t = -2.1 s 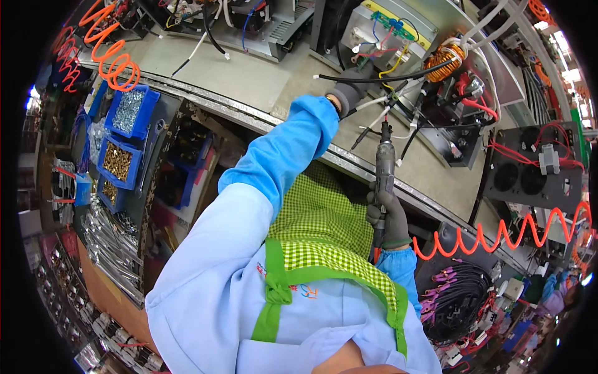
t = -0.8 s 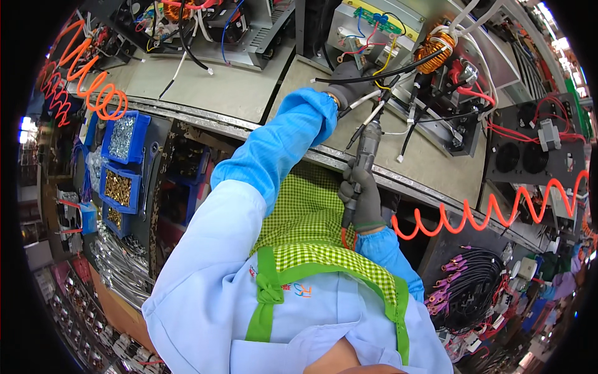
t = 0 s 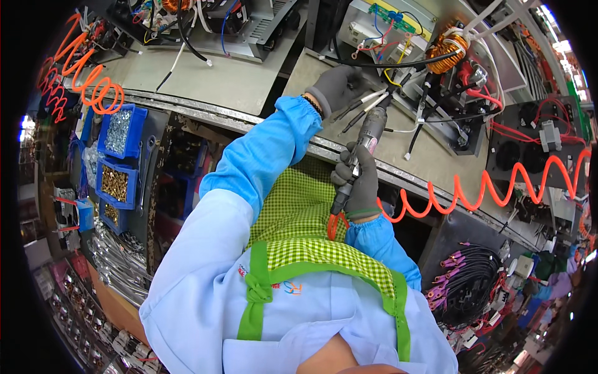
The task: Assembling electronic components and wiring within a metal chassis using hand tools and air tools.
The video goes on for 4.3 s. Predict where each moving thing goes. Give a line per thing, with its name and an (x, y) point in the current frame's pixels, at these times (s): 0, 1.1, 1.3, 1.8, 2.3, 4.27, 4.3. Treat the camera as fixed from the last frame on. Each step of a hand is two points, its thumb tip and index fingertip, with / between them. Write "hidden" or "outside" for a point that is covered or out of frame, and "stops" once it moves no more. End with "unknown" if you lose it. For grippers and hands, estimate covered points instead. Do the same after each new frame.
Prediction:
slim gray pneumatic screwdriver: (362, 152) (372, 178) (376, 173) (379, 170) (377, 156) (472, 196) (472, 196)
left hand: (363, 82)/(360, 79) (370, 80)/(374, 88) (375, 79)/(379, 90) (376, 79)/(381, 84) (379, 85)/(378, 79) (431, 114)/(438, 103) (431, 114)/(438, 103)
right hand: (361, 149)/(350, 146) (364, 195)/(360, 184) (368, 193)/(364, 183) (380, 180)/(367, 173) (375, 161)/(364, 154) (437, 136)/(455, 121) (434, 135)/(454, 120)

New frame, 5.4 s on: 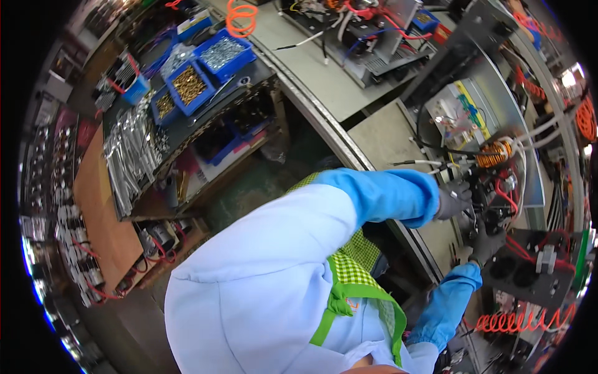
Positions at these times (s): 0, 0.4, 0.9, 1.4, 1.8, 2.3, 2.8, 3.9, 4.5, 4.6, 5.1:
pneumatic impact wrench with green handle end: hidden hidden (225, 31) (189, 38) (349, 116) (431, 241) (436, 235) (438, 241) (438, 234) (437, 233) (221, 66)
left hand: (456, 211)/(469, 201) (244, 48)/(244, 38) (231, 31)/(219, 24) (185, 26)/(194, 25) (331, 105)/(362, 110) (451, 233)/(446, 252) (447, 235)/(444, 240) (451, 243)/(448, 242) (451, 236)/(447, 237) (447, 230)/(444, 233) (222, 49)/(230, 52)
right hand: (483, 220)/(506, 222) (491, 216)/(508, 216) (483, 244)/(495, 236) (510, 250)/(514, 250) (411, 176)/(412, 147) (462, 233)/(443, 232) (487, 233)/(496, 234) (498, 225)/(498, 222) (489, 222)/(497, 219) (488, 223)/(502, 216) (485, 230)/(495, 227)

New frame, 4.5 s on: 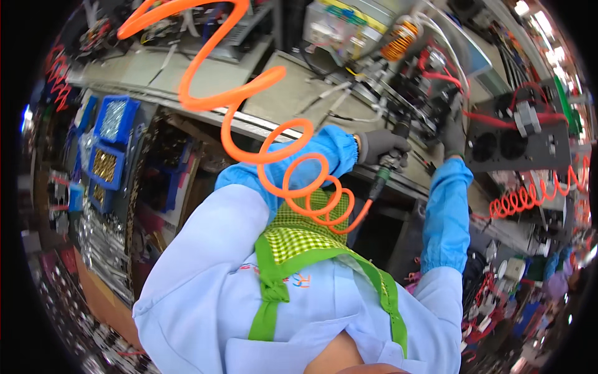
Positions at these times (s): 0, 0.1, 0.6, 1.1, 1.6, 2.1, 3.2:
pneumatic impact wrench with green handle end: (394, 152) (390, 154) (113, 130) (86, 134) hidden hidden hidden
left hand: (409, 149)/(406, 151) (399, 145)/(398, 150) (106, 116)/(112, 114) (80, 133)/(85, 127) (58, 142)/(53, 136) (427, 12)/outside (562, 261)/(586, 238)
right hand: (447, 114)/(455, 108) (446, 116)/(457, 102) (448, 124)/(457, 117) (448, 129)/(447, 136) (447, 129)/(449, 132) (437, 134)/(436, 136) outside/(373, 372)

